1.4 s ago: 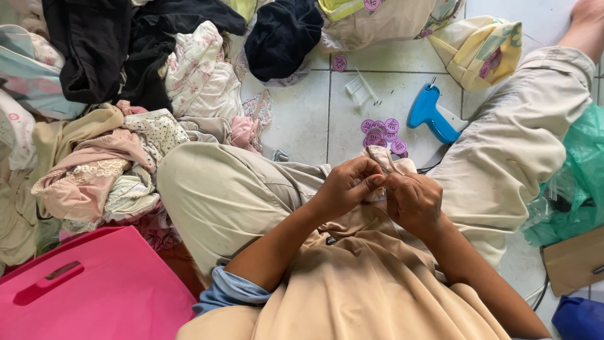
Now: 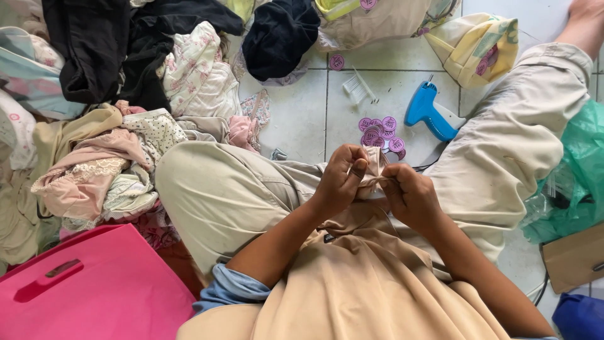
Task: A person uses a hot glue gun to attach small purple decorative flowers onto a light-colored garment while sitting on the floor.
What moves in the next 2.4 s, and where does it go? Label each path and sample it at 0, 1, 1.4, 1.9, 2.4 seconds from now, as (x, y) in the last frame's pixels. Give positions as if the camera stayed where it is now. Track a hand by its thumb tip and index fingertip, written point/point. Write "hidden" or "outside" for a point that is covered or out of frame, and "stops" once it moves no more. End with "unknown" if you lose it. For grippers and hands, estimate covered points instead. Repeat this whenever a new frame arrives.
left hand: (364, 162)/(367, 162) (381, 178)/(380, 171) (380, 178)/(379, 174) (385, 185)/(385, 181) (386, 188)/(384, 184)
right hand: (382, 178)/(382, 174) (380, 182)/(379, 172) (398, 178)/(389, 173) (391, 181)/(391, 167) (398, 185)/(400, 154)

